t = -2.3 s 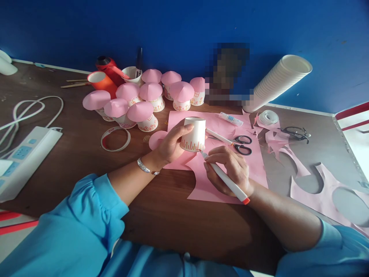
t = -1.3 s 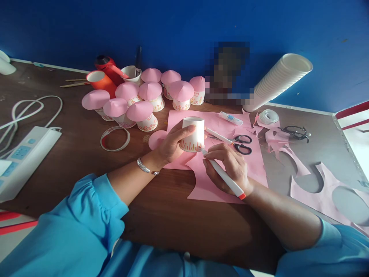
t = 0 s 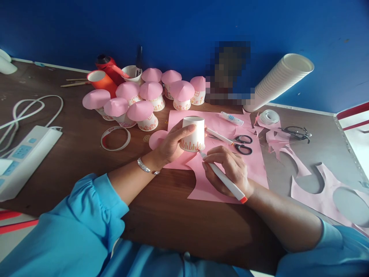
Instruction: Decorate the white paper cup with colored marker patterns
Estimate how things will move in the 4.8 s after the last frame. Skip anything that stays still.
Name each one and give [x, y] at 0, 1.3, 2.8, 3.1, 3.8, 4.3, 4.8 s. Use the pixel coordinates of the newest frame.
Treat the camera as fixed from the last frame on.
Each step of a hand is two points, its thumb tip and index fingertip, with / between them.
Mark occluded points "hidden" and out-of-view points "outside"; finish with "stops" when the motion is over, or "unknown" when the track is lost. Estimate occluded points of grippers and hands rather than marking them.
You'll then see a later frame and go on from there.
white paper cup with red strokes: [193, 135] [194, 135] [194, 133] [195, 133] [194, 133] [198, 138] [202, 135]
white marker with red end: [224, 179] [222, 180] [224, 178] [225, 178] [227, 170] [220, 148] [228, 145]
left hand: [196, 124]/[203, 124] [197, 126]/[201, 125] [197, 125]/[202, 121] [197, 124]/[202, 123] [196, 123]/[203, 125] [201, 131]/[205, 128] [208, 156]/[210, 131]
right hand: [206, 161]/[204, 163] [204, 162]/[203, 165] [205, 162]/[204, 163] [206, 161]/[204, 163] [209, 163]/[204, 158] [195, 157]/[211, 127] [201, 156]/[220, 122]

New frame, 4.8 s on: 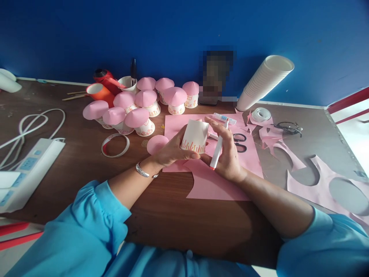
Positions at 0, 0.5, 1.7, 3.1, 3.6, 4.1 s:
white paper cup with red strokes: [195, 137] [195, 136] [189, 128] [193, 133] stops
white marker with red end: [219, 145] [218, 145] [238, 137] [230, 164] [233, 161] [232, 161]
left hand: [201, 156]/[203, 132] [202, 155]/[201, 129] [193, 144]/[197, 121] [199, 150]/[199, 128] [199, 146]/[200, 129] [199, 146]/[200, 132]
right hand: [196, 157]/[210, 124] [195, 157]/[210, 121] [222, 131]/[217, 127] [208, 156]/[207, 149] [213, 152]/[211, 147] [212, 152]/[212, 149]

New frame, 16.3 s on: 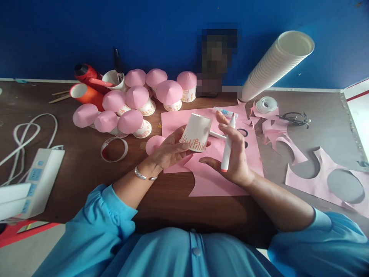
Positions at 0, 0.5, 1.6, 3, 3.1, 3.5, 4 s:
white marker with red end: [228, 143] [221, 145] [227, 169] stops
left hand: [192, 145]/[199, 128] [201, 156]/[201, 132] [199, 153]/[197, 129] stops
right hand: [198, 161]/[215, 130] [201, 155]/[209, 130] [211, 157]/[210, 158] stops

